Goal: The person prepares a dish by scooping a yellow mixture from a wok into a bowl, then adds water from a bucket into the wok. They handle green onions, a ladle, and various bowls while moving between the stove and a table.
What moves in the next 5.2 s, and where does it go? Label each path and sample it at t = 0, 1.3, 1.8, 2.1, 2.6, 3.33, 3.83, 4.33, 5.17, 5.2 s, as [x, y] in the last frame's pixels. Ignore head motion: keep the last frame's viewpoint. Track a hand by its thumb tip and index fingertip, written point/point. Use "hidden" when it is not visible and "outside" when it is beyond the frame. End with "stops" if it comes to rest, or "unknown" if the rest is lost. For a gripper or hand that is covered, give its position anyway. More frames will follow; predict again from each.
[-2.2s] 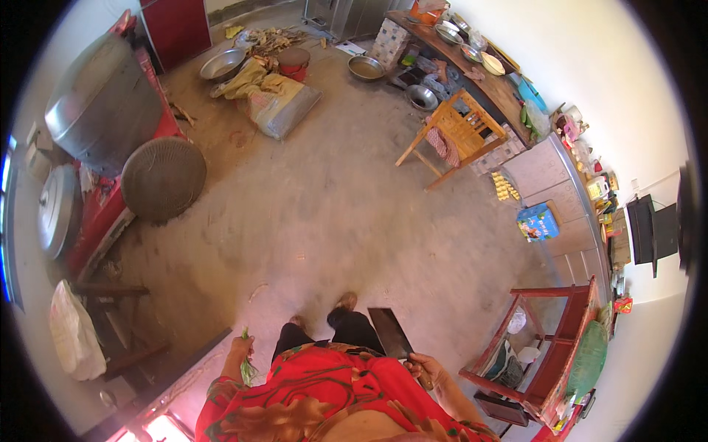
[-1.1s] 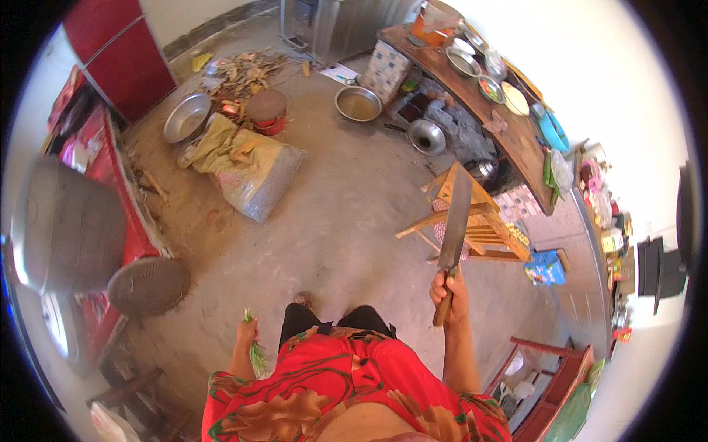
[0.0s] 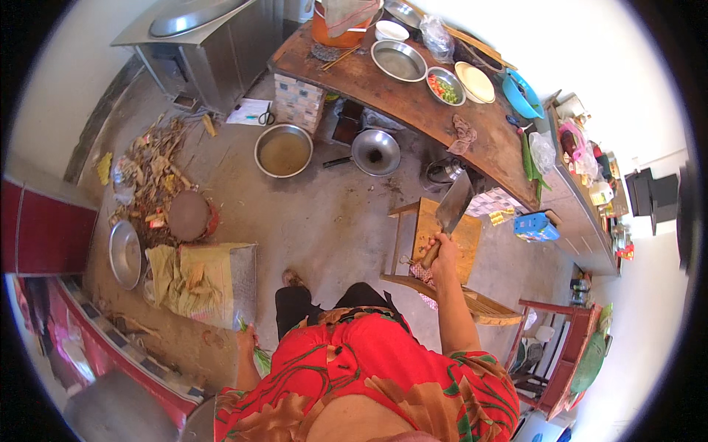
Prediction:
cleaver with wooden handle: [450, 212] [472, 134] [466, 127] stops
bunch of green onions: [256, 349] [300, 377] [304, 371] [302, 363] [256, 326] [190, 161] [203, 109] [225, 62] [222, 59] [221, 57]
left hand: [251, 323]/[254, 333] [297, 346]/[299, 360] [305, 347]/[309, 355] [309, 345]/[314, 352] [256, 298]/[262, 309] [196, 144]/[198, 150] [211, 101]/[209, 98] [191, 73]/[192, 77] outside outside
right hand: [437, 234]/[440, 234] [459, 137]/[457, 139] [433, 150]/[436, 147] [385, 206]/[382, 209] [341, 185]/[341, 187] [241, 122]/[240, 125] [199, 85]/[195, 94] [231, 33]/[232, 39] [214, 47]/[220, 51] [213, 46]/[220, 49]

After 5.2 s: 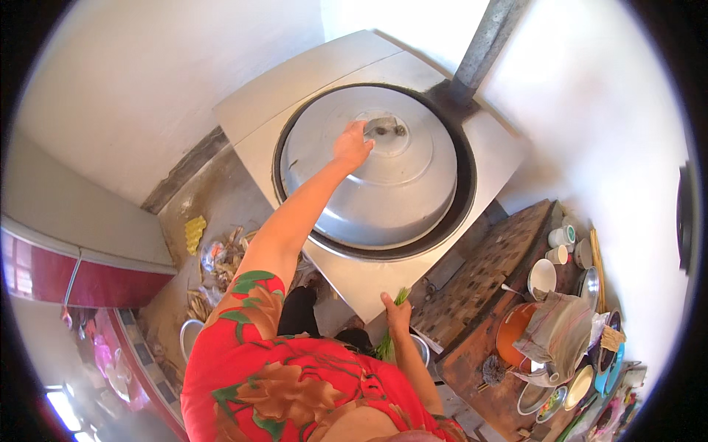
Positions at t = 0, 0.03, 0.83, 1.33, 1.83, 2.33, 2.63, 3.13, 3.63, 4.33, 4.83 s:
bunch of green onions: [391, 329] [391, 329] [395, 322] [394, 319] [392, 317] [388, 319] [394, 320] [384, 327] [432, 384] [468, 360] [466, 361]
large metal wok lid: [371, 164] [370, 163] [334, 126] [250, 114] [272, 123] [292, 114] [297, 108] stops
left hand: [373, 143]/[366, 131] [375, 138]/[368, 126] [313, 68]/[306, 73] [223, 83]/[216, 88] [251, 87]/[246, 92] [278, 75]/[273, 80] [278, 71]/[274, 67] [356, 204]/[363, 197] [396, 309]/[401, 303] stops
right hand: [386, 293]/[391, 292] [386, 293]/[392, 291] [389, 298]/[395, 303] [389, 297]/[396, 300] [392, 303]/[398, 310] [391, 307]/[403, 313] [390, 304]/[396, 315] [385, 298]/[389, 300] [459, 391]/[449, 395] [485, 379]/[482, 381] [485, 391]/[479, 398]

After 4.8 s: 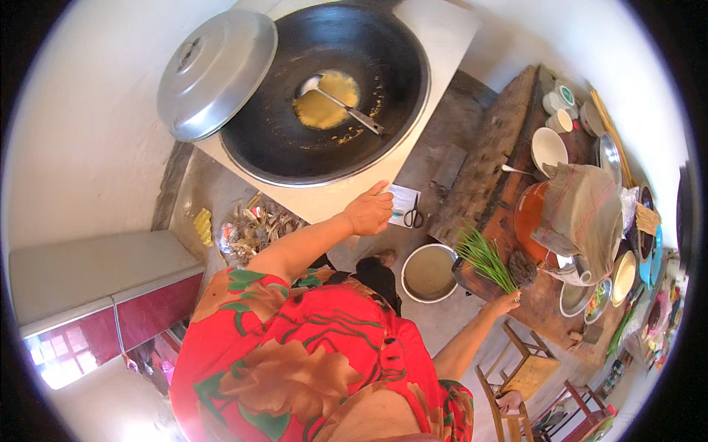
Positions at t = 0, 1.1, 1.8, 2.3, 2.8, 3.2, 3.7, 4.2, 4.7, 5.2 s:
left hand: [385, 222]/[382, 219] [386, 219]/[386, 215] [377, 203]/[374, 201] [377, 206]/[377, 205] [375, 209]/[375, 207] [371, 207]/[373, 203] [403, 230]/[409, 220] [484, 260]/[496, 244] [481, 265]/[489, 247] [477, 270]/[486, 251]
right hand: [520, 290]/[518, 298] [370, 320]/[363, 317] [376, 316]/[375, 316] [381, 331]/[379, 332] [381, 329]/[380, 330] [384, 325]/[381, 328] [405, 326]/[401, 325] [513, 321]/[513, 313] [567, 246]/[565, 238] [578, 232]/[577, 225]

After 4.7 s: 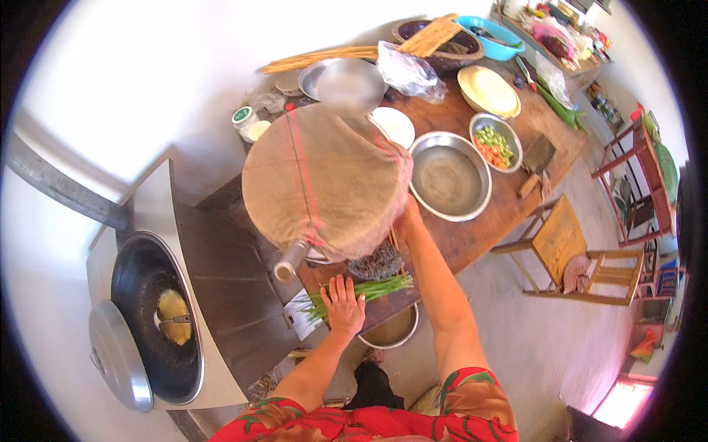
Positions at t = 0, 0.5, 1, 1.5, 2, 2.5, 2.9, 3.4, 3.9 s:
white bowl: [392, 128] [392, 128] [389, 126] [400, 111] [451, 114] [454, 250] [415, 363] [361, 377] [329, 414]
left hand: [362, 296]/[348, 279] [367, 302]/[352, 284] [367, 303]/[352, 284] [365, 301]/[350, 283] [364, 298]/[350, 280] [367, 294]/[349, 276] [360, 295]/[351, 280] [340, 376]/[352, 327] [322, 394]/[332, 355]
right hand: [392, 185]/[385, 182] [389, 159]/[386, 154] [390, 154]/[389, 148] [395, 140]/[398, 130] [445, 149]/[450, 132] [451, 288]/[456, 261] [414, 383]/[421, 360] [374, 387]/[384, 362] [341, 375]/[340, 348]

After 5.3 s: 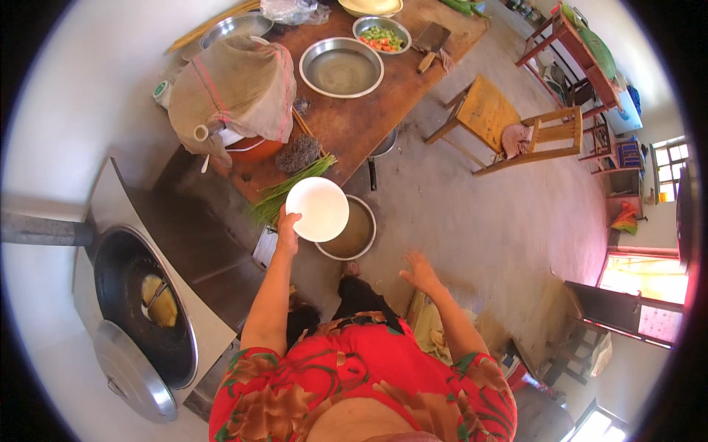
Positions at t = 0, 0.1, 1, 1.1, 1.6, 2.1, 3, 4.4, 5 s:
cleaver with wooden handle: [431, 42] [431, 42] [431, 42] [431, 42] [432, 39] [448, 31] stops
white bowl: [316, 209] [314, 208] [313, 222] [308, 233] [304, 239] [297, 241] [316, 218] [296, 272] [326, 251]
brownish-pink dish rag: [444, 60] [444, 60] [444, 60] [444, 60] [444, 60] [444, 60] [414, 114] [319, 287] [278, 275]
left hand: [298, 214]/[296, 199] [295, 213]/[294, 199] [295, 230]/[293, 216] [290, 241]/[289, 236] [288, 242]/[287, 238] [283, 243]/[281, 239] [297, 222]/[296, 221] [293, 293]/[264, 293] [316, 270]/[280, 260]
right hand: [401, 274]/[403, 253] [396, 269]/[398, 249] [431, 103]/[432, 98] [426, 84]/[433, 81] [424, 65]/[437, 58] [459, 59]/[462, 46] [416, 112]/[410, 115] [327, 292]/[326, 284] [289, 265]/[244, 282]

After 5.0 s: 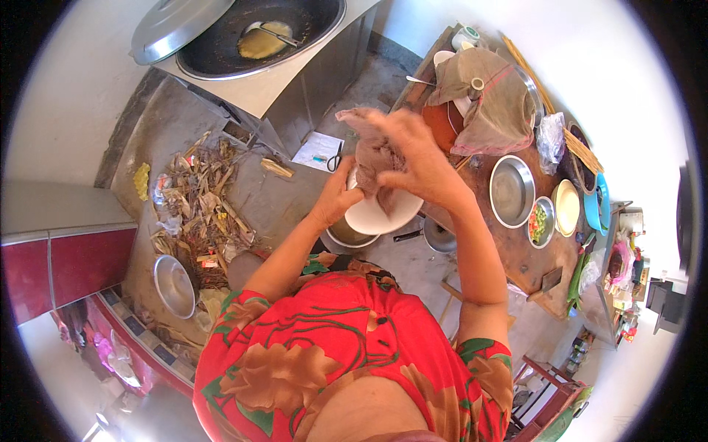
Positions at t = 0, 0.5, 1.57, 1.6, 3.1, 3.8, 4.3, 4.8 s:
white bowl: [383, 199] [375, 207] [247, 178] [247, 173] [201, 103] [189, 94] stops
brownish-pink dish rag: [374, 155] [387, 185] [451, 183] stops
metal ladle: [269, 32] [269, 32] [269, 32] [269, 32] [273, 27] [255, 39] [287, 39] [268, 27]
left hand: [365, 191]/[365, 156] [359, 207]/[353, 164] [223, 185]/[233, 173] [221, 180]/[232, 168] [180, 109]/[193, 107] [168, 99]/[179, 99] stops
right hand: [389, 164]/[375, 122] [392, 183]/[390, 162] [388, 164]/[391, 155] [376, 160]/[378, 151] [308, 55]/[304, 40] [266, 67]/[274, 58] [302, 71]/[304, 59] [280, 56]/[286, 43]

